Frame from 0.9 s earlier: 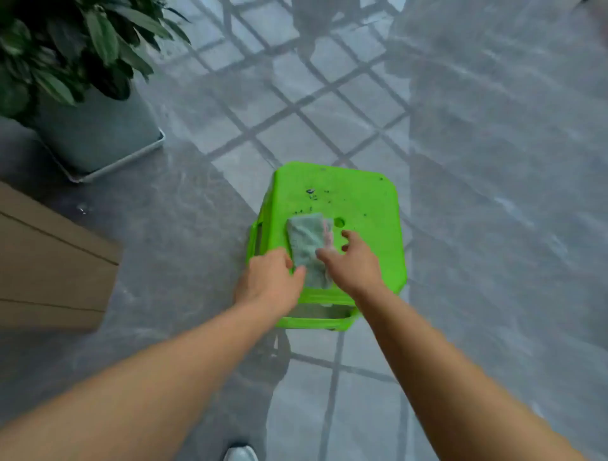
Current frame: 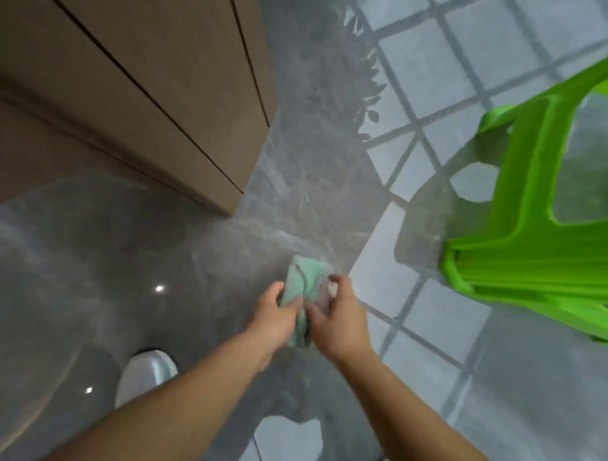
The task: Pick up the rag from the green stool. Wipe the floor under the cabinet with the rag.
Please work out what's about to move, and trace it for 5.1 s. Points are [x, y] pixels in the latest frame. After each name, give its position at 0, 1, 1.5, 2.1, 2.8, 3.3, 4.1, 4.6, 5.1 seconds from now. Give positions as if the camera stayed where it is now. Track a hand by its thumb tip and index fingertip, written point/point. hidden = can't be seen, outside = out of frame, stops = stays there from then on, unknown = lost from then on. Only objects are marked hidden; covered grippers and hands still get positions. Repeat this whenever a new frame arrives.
green and pink rag: [306, 293] [284, 170] [267, 199] [268, 191] [301, 134] [266, 209] [91, 197] [164, 230] [238, 240]
left hand: [300, 300]/[300, 292] [268, 304]/[209, 251] [269, 306]/[212, 251] [267, 308]/[210, 251] [271, 306]/[212, 249] [251, 310]/[189, 260] [217, 306]/[148, 283] [218, 308]/[143, 284] [217, 307]/[138, 284]
right hand: [308, 304]/[322, 281] [288, 174]/[284, 147] [278, 203]/[259, 185] [261, 245]/[251, 205] [281, 168]/[284, 137] [261, 263]/[251, 222] [92, 240]/[81, 203] [166, 273]/[152, 239] [257, 269]/[242, 253]

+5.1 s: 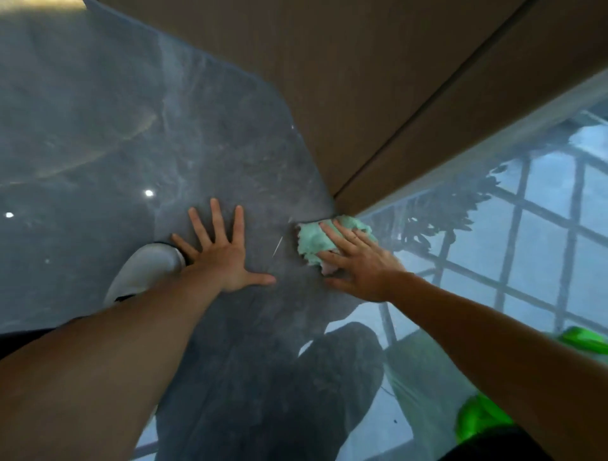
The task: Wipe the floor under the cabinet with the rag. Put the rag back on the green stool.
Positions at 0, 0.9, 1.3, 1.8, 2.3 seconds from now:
green and pink rag: [329, 240] [295, 334] [555, 344] hidden hidden
left hand: [283, 280]/[236, 202] [292, 295]/[277, 308] [548, 338]/[547, 296] unknown
right hand: [327, 277]/[320, 252] [296, 341]/[285, 301] outside/[605, 329] unknown

